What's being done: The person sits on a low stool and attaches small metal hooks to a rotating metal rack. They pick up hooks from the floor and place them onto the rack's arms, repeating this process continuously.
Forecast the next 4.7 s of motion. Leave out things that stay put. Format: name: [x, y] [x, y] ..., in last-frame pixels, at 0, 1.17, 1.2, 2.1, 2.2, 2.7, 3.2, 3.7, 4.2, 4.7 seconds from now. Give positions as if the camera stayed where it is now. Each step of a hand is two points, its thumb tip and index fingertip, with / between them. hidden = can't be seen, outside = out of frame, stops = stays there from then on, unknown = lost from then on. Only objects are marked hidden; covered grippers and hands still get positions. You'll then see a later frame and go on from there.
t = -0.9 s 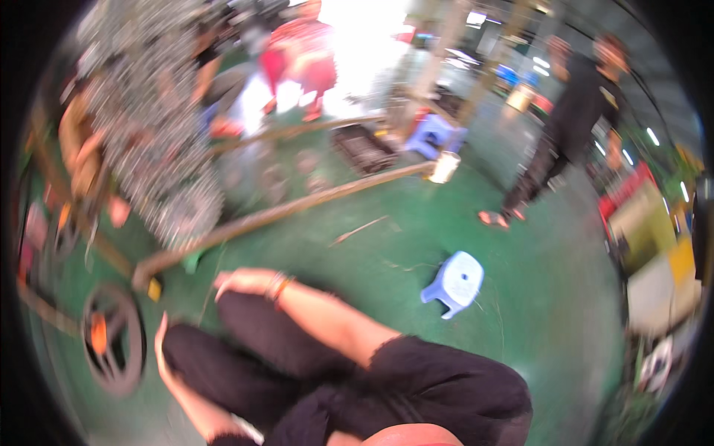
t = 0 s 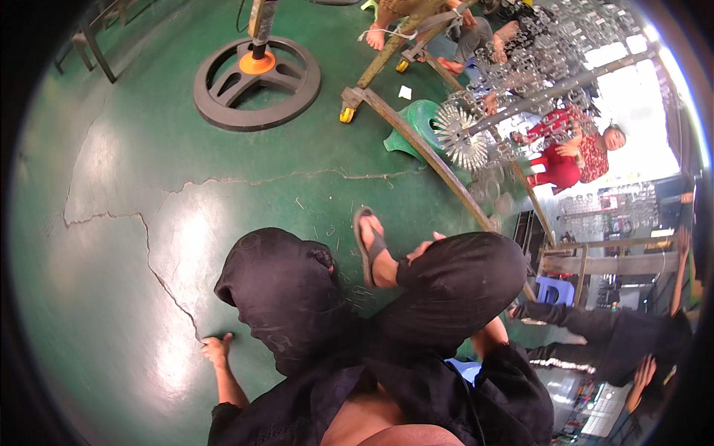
bunch of small metal wire hooks: [332, 232] [332, 232] [332, 232] [332, 232] [332, 232] [347, 220] [347, 204] [357, 200] [357, 200] [378, 189]
left hand: [229, 336]/[198, 340] [159, 364]/[163, 337] [164, 350]/[170, 327] [176, 415]/[184, 397] [177, 422]/[184, 404] [200, 407]/[196, 390] [220, 379]/[213, 360] [173, 385]/[189, 370] [182, 377]/[204, 370] [191, 349]/[214, 345]
right hand: [429, 235]/[416, 253] [361, 298]/[347, 291] [363, 301]/[349, 295] [366, 324]/[349, 323] [359, 317]/[341, 316] [364, 267]/[351, 259] [360, 238]/[351, 224] [319, 274]/[305, 263] [281, 235]/[271, 220] [346, 199]/[356, 178]

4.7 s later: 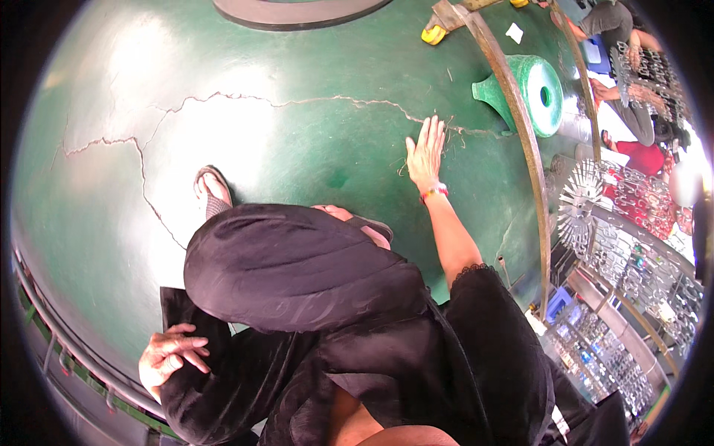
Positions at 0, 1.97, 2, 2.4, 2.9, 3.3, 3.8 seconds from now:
bunch of small metal wire hooks: [447, 139] [452, 127] [455, 131] [431, 139] hidden hidden hidden
left hand: [178, 360]/[202, 340] [158, 348]/[185, 325] [156, 346]/[183, 324] [164, 352]/[181, 321] [168, 392]/[176, 357] [197, 387]/[181, 371] [177, 363]/[171, 339]
right hand: [404, 141]/[425, 119] [409, 108]/[437, 98] [415, 107]/[443, 97] [434, 85]/[448, 77] [388, 121]/[364, 95] [405, 157]/[367, 140] [405, 163]/[363, 130]

